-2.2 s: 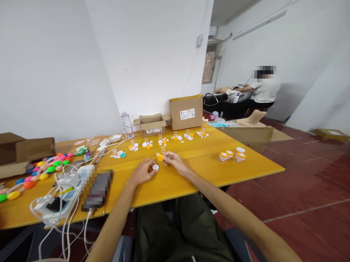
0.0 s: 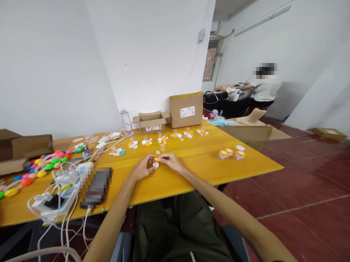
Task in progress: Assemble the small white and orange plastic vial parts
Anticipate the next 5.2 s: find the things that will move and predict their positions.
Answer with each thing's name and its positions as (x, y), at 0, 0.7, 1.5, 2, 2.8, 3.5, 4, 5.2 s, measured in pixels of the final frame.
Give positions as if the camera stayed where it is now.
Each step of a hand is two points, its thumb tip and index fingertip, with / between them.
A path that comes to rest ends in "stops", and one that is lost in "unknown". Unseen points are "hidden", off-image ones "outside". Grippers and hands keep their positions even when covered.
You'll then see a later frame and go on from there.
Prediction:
left hand: (156, 167)/(156, 159) (157, 167)/(157, 160) (157, 167)/(157, 161) (157, 167)/(157, 161) (157, 166)/(156, 162) (155, 167)/(156, 161) (143, 158)/(146, 152) (151, 151)/(151, 153)
right hand: (156, 160)/(155, 162) (154, 164)/(153, 166) (155, 166)/(152, 164) (155, 167)/(151, 164) (154, 168)/(152, 164) (164, 156)/(161, 154) (163, 157)/(159, 155) (156, 154)/(153, 155)

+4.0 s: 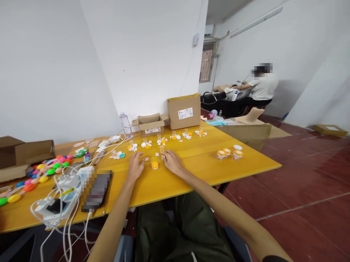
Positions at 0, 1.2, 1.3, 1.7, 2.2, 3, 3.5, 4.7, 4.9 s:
tiny white plastic piece: (147, 159) (150, 154) (150, 153) (150, 151) (151, 151) hidden hidden hidden hidden
left hand: (143, 160)/(146, 155) (151, 153)/(151, 155) (152, 152)/(150, 153) (153, 151)/(150, 151) (154, 152)/(151, 152) (153, 151)/(152, 153) stops
right hand: (163, 159)/(159, 157) (156, 156)/(153, 157) (155, 156)/(152, 156) (154, 153)/(151, 151) (152, 153)/(149, 152) (152, 151)/(154, 152) stops

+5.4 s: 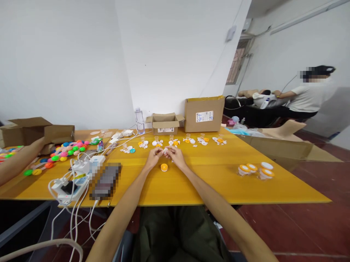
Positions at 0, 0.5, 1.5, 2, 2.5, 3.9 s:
small white plastic insert: hidden hidden (173, 161) (173, 161) (173, 161) (169, 151)

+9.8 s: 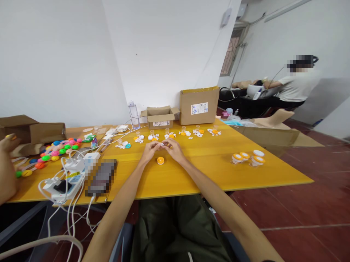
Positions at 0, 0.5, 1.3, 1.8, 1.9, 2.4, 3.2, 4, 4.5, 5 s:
white round vial base: (160, 163) (160, 163) (160, 157) (161, 155) (161, 156) (161, 156) (161, 155) (157, 146) stops
orange round cap: (160, 160) (160, 160) (160, 153) (161, 153) (161, 153) (161, 153) (161, 152) (159, 146) stops
left hand: (163, 143)/(163, 146) (163, 144)/(162, 150) (165, 158)/(164, 154) (165, 156)/(162, 154) (166, 157)/(162, 153) (166, 156)/(161, 154) (166, 157)/(161, 155) (163, 149)/(160, 145) stops

